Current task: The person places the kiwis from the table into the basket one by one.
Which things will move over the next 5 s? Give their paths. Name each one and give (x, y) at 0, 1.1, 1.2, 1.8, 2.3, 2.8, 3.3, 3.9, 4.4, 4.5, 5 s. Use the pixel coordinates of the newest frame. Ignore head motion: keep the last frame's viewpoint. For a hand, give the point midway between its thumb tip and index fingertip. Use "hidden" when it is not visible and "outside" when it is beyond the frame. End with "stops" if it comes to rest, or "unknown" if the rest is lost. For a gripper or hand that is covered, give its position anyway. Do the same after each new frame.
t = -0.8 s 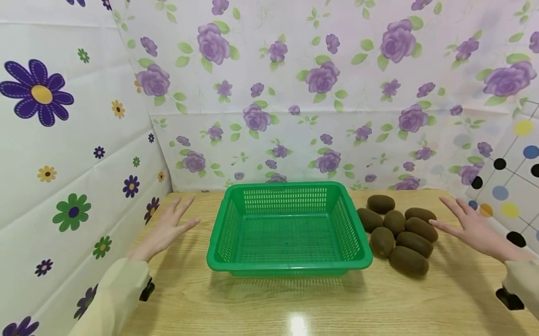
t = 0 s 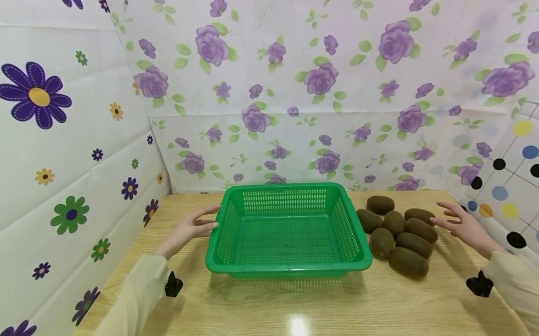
brown kiwi: (419, 216) (419, 216) (419, 216) (418, 215) (419, 214) (426, 203) (406, 193) (356, 183) (309, 186) (302, 188) (274, 200)
right hand: (429, 209) (417, 210) (417, 209) (416, 212) (414, 211) (422, 198) (405, 188) (353, 178) (306, 182) (299, 184) (271, 197)

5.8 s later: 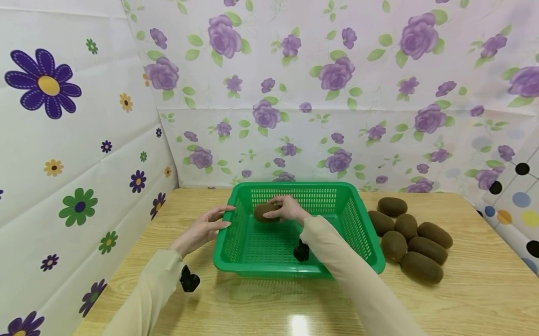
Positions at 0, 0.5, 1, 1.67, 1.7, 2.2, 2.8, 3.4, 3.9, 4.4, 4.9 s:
right hand: (264, 208) (263, 211) (263, 210) (273, 198) (273, 197) (305, 175) (359, 181) (413, 201) (437, 219) (436, 228) (430, 229)

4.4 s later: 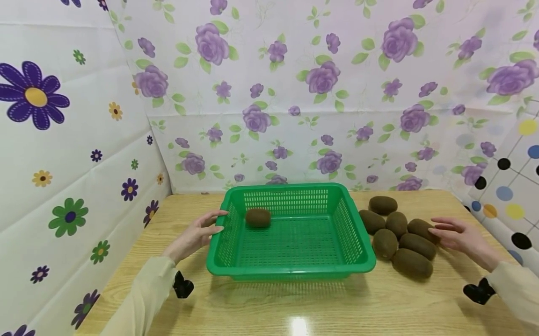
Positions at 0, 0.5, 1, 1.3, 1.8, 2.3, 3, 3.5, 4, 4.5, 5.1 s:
brown kiwi: (424, 231) (424, 231) (424, 230) (429, 229) (423, 213) (387, 194) (327, 192) (288, 205) (265, 217) (259, 227) (257, 232)
right hand: (424, 224) (419, 225) (419, 225) (422, 223) (420, 206) (386, 189) (325, 186) (286, 199) (263, 211) (255, 222) (252, 228)

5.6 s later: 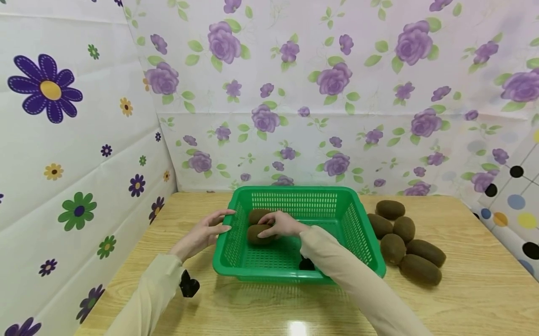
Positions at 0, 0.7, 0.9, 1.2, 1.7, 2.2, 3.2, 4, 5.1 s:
brown kiwi: (426, 252) (426, 252) (426, 252) (426, 252) (426, 252) (426, 252) (426, 252) (430, 252) (409, 216)
right hand: (256, 228) (274, 212) (286, 205) (307, 195) (347, 194) (387, 210) (425, 238) (423, 242) (406, 207)

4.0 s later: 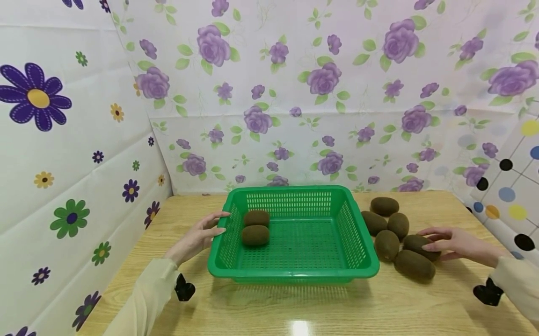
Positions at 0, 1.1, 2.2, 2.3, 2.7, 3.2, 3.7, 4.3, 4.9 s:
brown kiwi: (422, 247) (399, 212) (319, 210) (313, 211) (292, 220) (271, 236) (262, 244) (262, 252) (264, 256)
right hand: (417, 238) (398, 203) (317, 201) (311, 203) (290, 212) (267, 229) (257, 238) (256, 245) (263, 249)

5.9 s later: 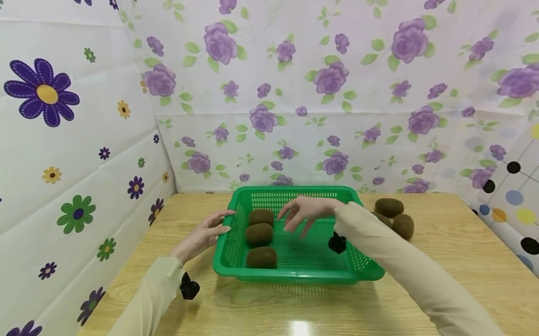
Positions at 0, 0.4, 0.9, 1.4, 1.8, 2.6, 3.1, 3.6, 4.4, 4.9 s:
brown kiwi: (420, 267) (420, 267) (420, 267) (420, 267) (420, 267) (421, 267) (423, 269) (429, 252) (384, 216) (341, 211)
right hand: (280, 222) (310, 204) (355, 198) (400, 222) (414, 238) (413, 252) (414, 254) (419, 239) (377, 206) (333, 202)

